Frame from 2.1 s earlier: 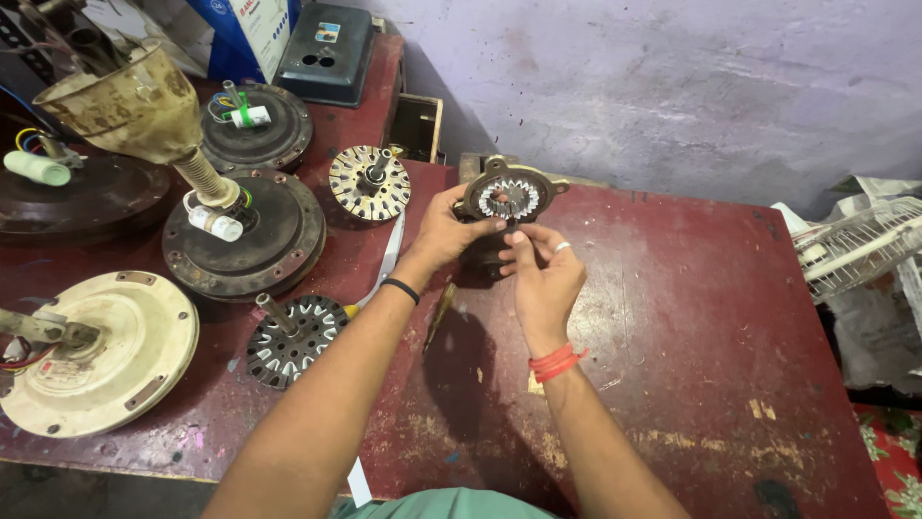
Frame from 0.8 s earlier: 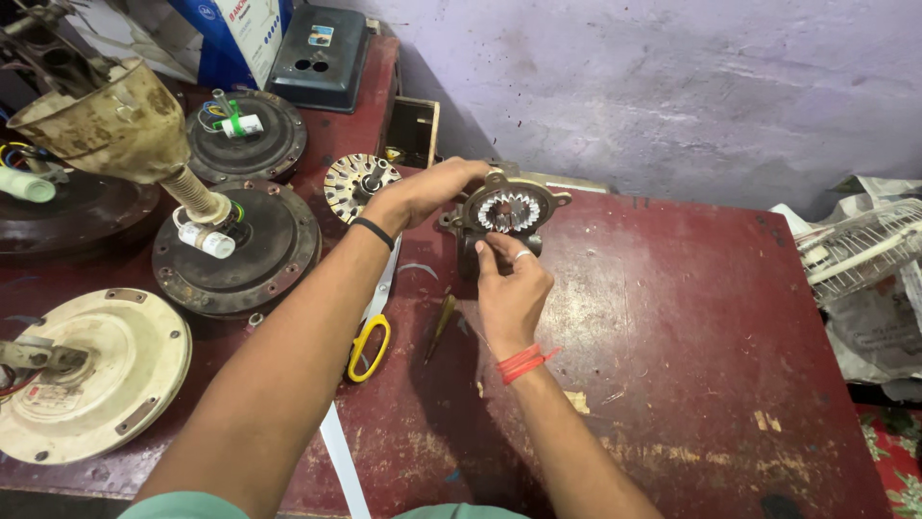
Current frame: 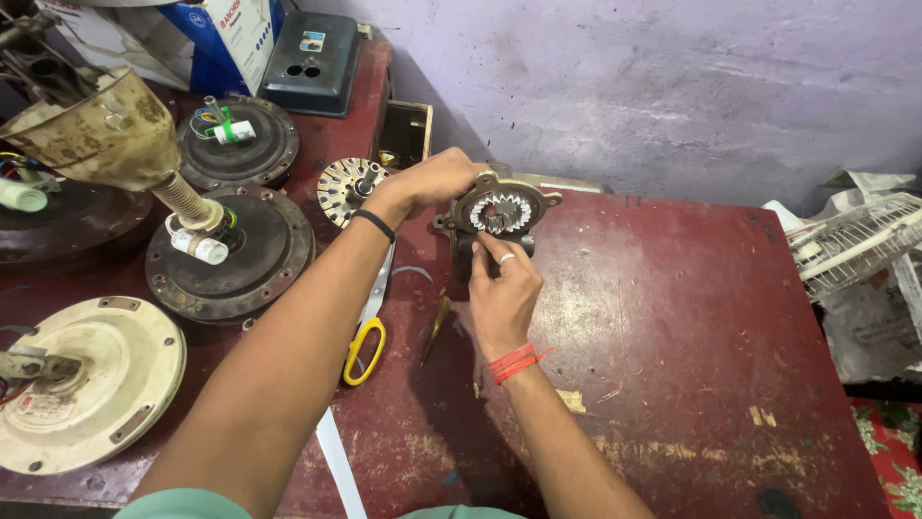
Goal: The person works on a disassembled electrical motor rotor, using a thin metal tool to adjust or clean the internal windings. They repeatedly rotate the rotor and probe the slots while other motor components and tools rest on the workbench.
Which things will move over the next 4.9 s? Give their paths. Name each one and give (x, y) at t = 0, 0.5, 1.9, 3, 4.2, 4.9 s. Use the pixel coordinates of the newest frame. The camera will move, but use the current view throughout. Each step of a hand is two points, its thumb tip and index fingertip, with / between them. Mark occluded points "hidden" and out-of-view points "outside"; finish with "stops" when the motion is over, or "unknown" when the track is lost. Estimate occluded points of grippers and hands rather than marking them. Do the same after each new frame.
left hand: (492, 173)/(485, 202) (480, 173)/(491, 195) (472, 182)/(484, 200) (449, 206)/(484, 208) (490, 210)/(489, 195) (520, 263)/(503, 277)
right hand: (479, 245)/(482, 231) (497, 237)/(495, 237) (500, 236)/(500, 238) (502, 235)/(524, 214) (501, 236)/(517, 207) (501, 242)/(494, 198)

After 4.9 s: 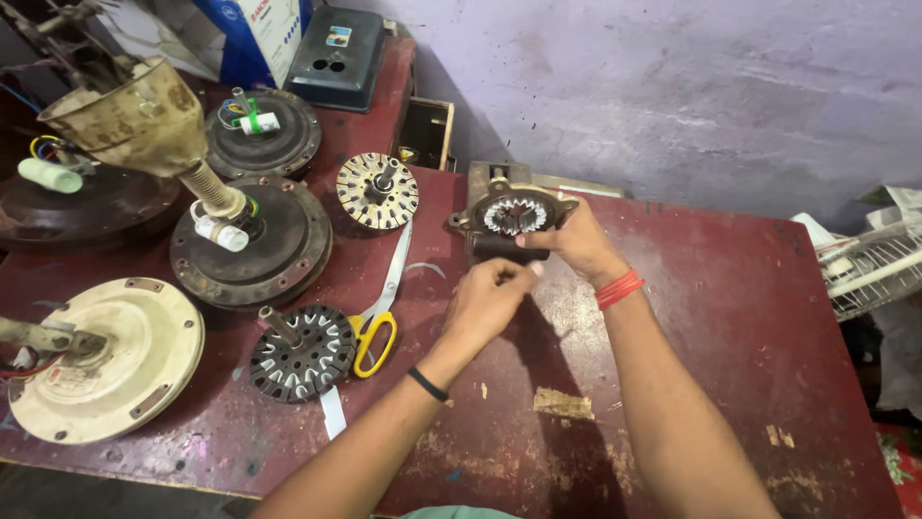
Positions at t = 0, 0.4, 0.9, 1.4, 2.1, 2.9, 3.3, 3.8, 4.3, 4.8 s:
left hand: (536, 266)/(518, 279) (502, 241)/(511, 264) (505, 229)/(512, 261) (503, 231)/(516, 261) (499, 247)/(506, 282) (504, 232)/(503, 204) (514, 235)/(515, 206) (470, 184)/(499, 201) (500, 189)/(504, 200) (505, 194)/(519, 196)
right hand: (518, 244)/(513, 200) (519, 245)/(509, 199) (523, 244)/(511, 200) (523, 236)/(511, 205) (520, 235)/(513, 198) (519, 232)/(516, 210) (520, 230)/(529, 197) (491, 243)/(506, 244) (500, 234)/(502, 233) (499, 233)/(501, 236)

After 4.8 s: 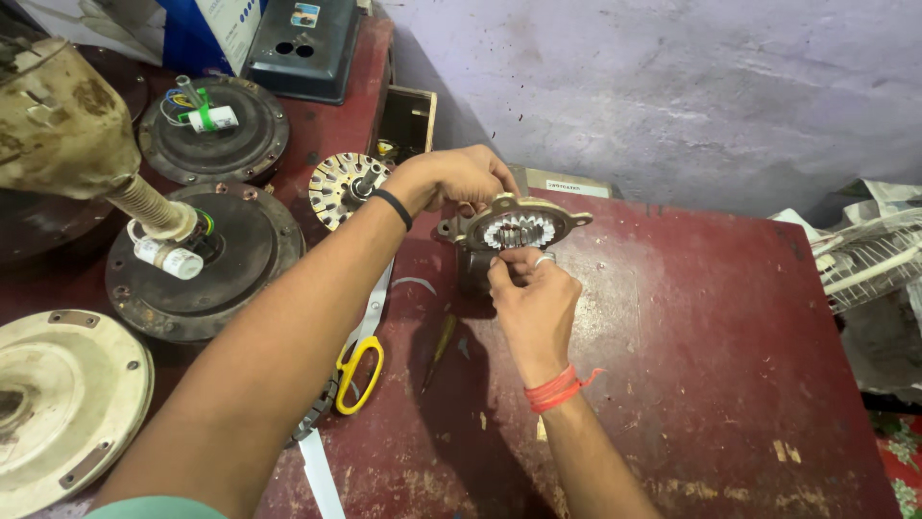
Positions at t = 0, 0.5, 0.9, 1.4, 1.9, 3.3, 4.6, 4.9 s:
left hand: (498, 208)/(513, 208) (499, 215)/(518, 212) (498, 217)/(509, 221) (500, 212)/(500, 219) (493, 214)/(498, 217) (495, 214)/(510, 206) (517, 264)/(507, 227) (518, 265)/(506, 223)
right hand: (496, 259)/(497, 260) (494, 270)/(498, 267) (506, 268)/(508, 268) (525, 257)/(544, 264) (524, 256)/(543, 230) (524, 249)/(540, 222) (522, 259)/(515, 221) (554, 274)/(572, 257)

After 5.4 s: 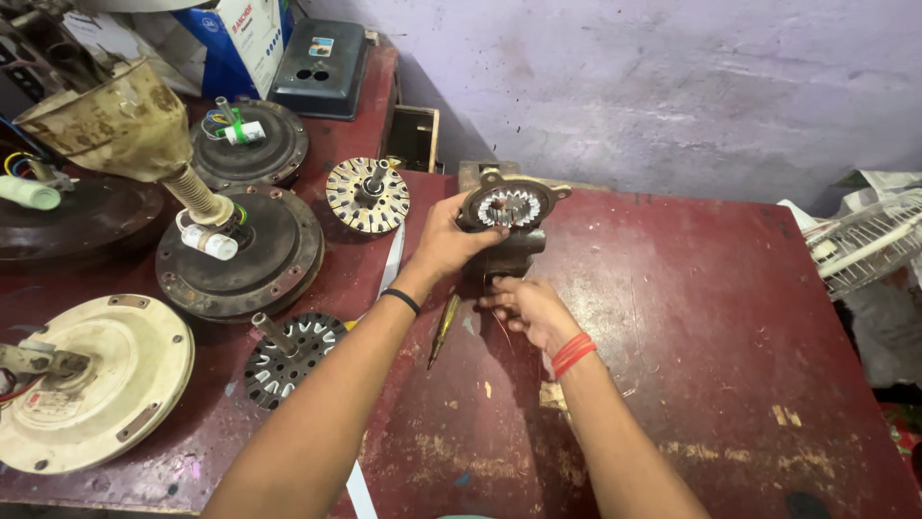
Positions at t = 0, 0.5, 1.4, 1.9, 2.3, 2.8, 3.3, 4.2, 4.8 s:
right hand: (497, 280)/(492, 288) (501, 279)/(496, 290) (489, 275)/(498, 290) (491, 277)/(492, 292) (491, 278)/(494, 291) (489, 279)/(486, 291) (532, 206)/(542, 173) (544, 186)/(542, 170) (546, 189)/(545, 176)

